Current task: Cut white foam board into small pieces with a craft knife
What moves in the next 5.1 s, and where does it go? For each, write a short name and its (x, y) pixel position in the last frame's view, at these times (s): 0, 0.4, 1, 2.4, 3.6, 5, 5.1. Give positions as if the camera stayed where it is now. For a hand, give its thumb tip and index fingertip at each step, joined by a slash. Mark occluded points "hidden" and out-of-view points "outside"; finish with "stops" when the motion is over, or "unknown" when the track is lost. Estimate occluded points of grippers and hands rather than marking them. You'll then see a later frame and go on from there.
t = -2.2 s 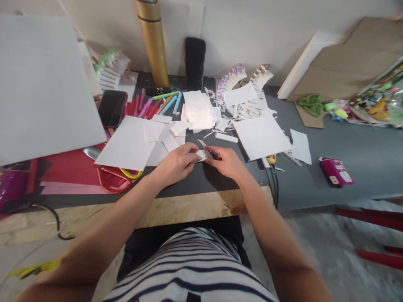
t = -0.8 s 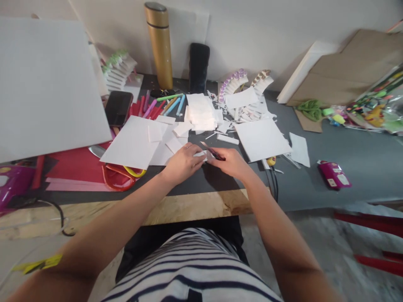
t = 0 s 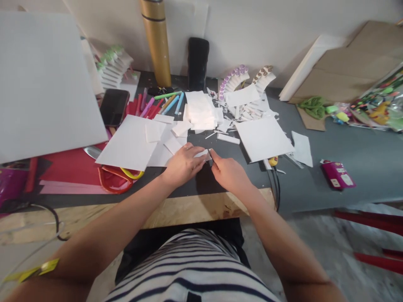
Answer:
craft knife: (210, 156) (211, 157) (215, 165) (224, 162) (213, 127) (234, 128) (237, 128)
small white foam rectangle: (203, 154) (203, 155) (205, 155) (202, 144) (203, 141) (230, 127) (232, 127)
left hand: (203, 160)/(207, 158) (203, 160)/(206, 158) (203, 160)/(205, 159) (200, 149)/(201, 139) (193, 143)/(196, 138) (206, 136)/(208, 132) (204, 135)/(208, 134)
right hand: (215, 165)/(211, 151) (215, 166)/(212, 152) (218, 172)/(214, 158) (218, 153)/(215, 158) (207, 133)/(209, 134) (233, 122)/(230, 126) (234, 122)/(230, 125)

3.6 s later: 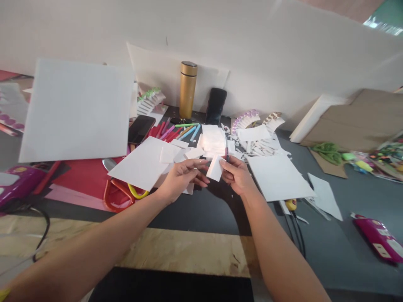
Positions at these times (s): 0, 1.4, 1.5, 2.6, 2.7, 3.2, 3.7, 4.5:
craft knife: (227, 156) (248, 160) (251, 160) (227, 155) (225, 154) (226, 154) (234, 155) (237, 164)
small white foam rectangle: (215, 169) (244, 159) (246, 159) (209, 167) (210, 167) (214, 162) (218, 162) (229, 155)
small white foam rectangle: hidden hidden hidden (195, 155) (195, 155) (195, 155) (203, 153) (197, 152)
left hand: (206, 169)/(208, 165) (219, 164)/(221, 161) (218, 162)/(221, 162) (205, 162)/(215, 168) (207, 163)/(215, 168) (213, 170)/(214, 163) (210, 162)/(201, 158) (203, 155)/(199, 160)
right hand: (220, 161)/(222, 163) (247, 155)/(243, 158) (249, 155)/(244, 157) (218, 160)/(217, 161) (217, 162)/(218, 161) (224, 155)/(219, 161) (227, 158)/(230, 166) (236, 154)/(241, 160)

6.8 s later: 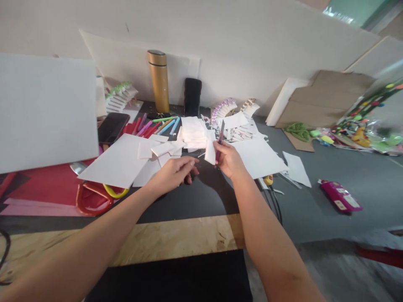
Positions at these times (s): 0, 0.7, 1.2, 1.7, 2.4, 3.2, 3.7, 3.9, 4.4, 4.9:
craft knife: (221, 135) (238, 136) (223, 142) (208, 143) (200, 146) (194, 150) (200, 147) (209, 142) (204, 144) (198, 149)
small white foam rectangle: (210, 151) (226, 154) (220, 137) (194, 153) (187, 157) (189, 159) (189, 147) (193, 150) (193, 156) (180, 153)
small white foam rectangle: hidden (180, 160) (183, 162) (183, 158) (182, 159) (185, 159) (185, 147) (186, 150) (189, 159) (166, 139)
left hand: (195, 162)/(199, 165) (190, 154)/(190, 151) (193, 158)/(193, 157) (185, 153)/(188, 149) (185, 151)/(194, 151) (187, 151)/(196, 157) (190, 156)/(191, 142) (191, 161)/(190, 140) (193, 159)/(193, 146) (172, 143)/(169, 128)
right hand: (209, 143)/(211, 146) (227, 144)/(224, 143) (223, 147)/(223, 147) (198, 146)/(205, 153) (189, 156)/(195, 155) (188, 170)/(187, 146) (195, 165)/(196, 137) (203, 152)/(199, 145) (194, 155)/(193, 147) (189, 157)/(189, 148)

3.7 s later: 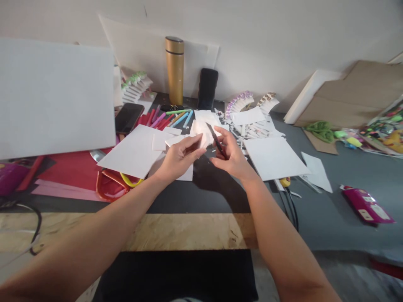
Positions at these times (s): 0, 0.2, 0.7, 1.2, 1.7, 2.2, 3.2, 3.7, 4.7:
craft knife: (217, 141) (227, 137) (221, 138) (213, 143) (248, 144) (241, 154) (234, 245) (233, 218) (234, 171)
small white foam rectangle: (205, 141) (209, 144) (209, 151) (194, 147) (200, 155) (195, 143) (188, 140) (188, 139) (195, 145)
small white foam rectangle: (201, 141) (202, 144) (204, 153) (181, 132) hidden hidden hidden hidden hidden
square white foam sheet: (276, 158) (276, 158) (276, 158) (276, 158) (276, 158) (278, 160) (229, 195) (229, 186) (232, 179)
left hand: (206, 150)/(207, 136) (207, 155)/(207, 133) (209, 153)/(208, 141) (187, 135)/(185, 119) (198, 158)/(202, 152) (192, 148)/(196, 143) (184, 145)/(187, 139) (185, 143)/(184, 133) (189, 147)/(195, 141)
right hand: (209, 160)/(212, 131) (219, 147)/(215, 139) (210, 150)/(208, 141) (204, 151)/(203, 142) (247, 156)/(251, 146) (245, 159)/(250, 151) (247, 230)/(223, 213) (233, 214)/(228, 200) (231, 171)/(230, 178)

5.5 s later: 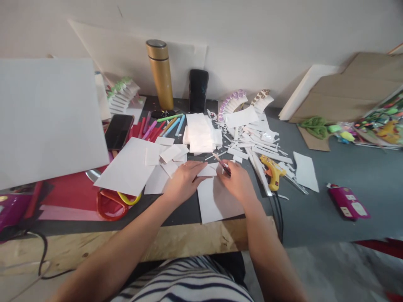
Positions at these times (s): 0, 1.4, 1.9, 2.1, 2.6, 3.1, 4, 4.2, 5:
craft knife: (223, 166) (225, 170) (225, 169) (225, 172) (222, 175) (223, 171) (225, 169) stops
square white foam sheet: (128, 167) (128, 167) (128, 167) (128, 167) (128, 167) (128, 167) (135, 165) (135, 165) (139, 172)
left hand: (205, 176)/(209, 164) (199, 174)/(203, 167) (199, 174)/(202, 164) (198, 175)/(202, 162) (191, 172)/(200, 163) (173, 160)/(171, 147) (135, 159)/(119, 147) (125, 166)/(110, 162) (128, 185)/(128, 181)
right hand: (220, 172)/(220, 163) (218, 179)/(214, 167) (217, 178)/(216, 169) (218, 185)/(215, 174) (215, 187)/(212, 178) (212, 187)/(214, 158) (212, 183)/(216, 157) stops

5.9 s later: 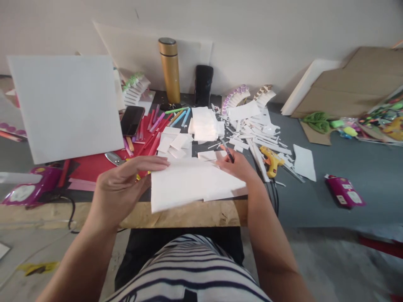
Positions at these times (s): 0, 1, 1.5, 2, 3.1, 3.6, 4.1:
craft knife: (228, 154) (227, 154) (215, 156) (214, 158) (227, 162) (227, 150) (226, 153)
small white foam rectangle: (209, 166) (209, 166) (210, 166) (210, 165) (210, 165) (223, 153) (232, 143)
square white foam sheet: (191, 182) (191, 196) (192, 195) (190, 191) (191, 201) (202, 193) (202, 189)
left hand: (160, 174)/(164, 170) (190, 238)/(198, 197) (195, 227)/(207, 197) (189, 220)/(205, 195) (192, 230)/(204, 203) (210, 220)/(213, 194) (208, 216)/(213, 192)
right hand: (217, 162)/(218, 150) (215, 163)/(218, 147) (207, 171)/(208, 148) (208, 169)/(210, 149) (227, 171)/(229, 164) (221, 155)/(218, 149) (221, 156)/(218, 151)

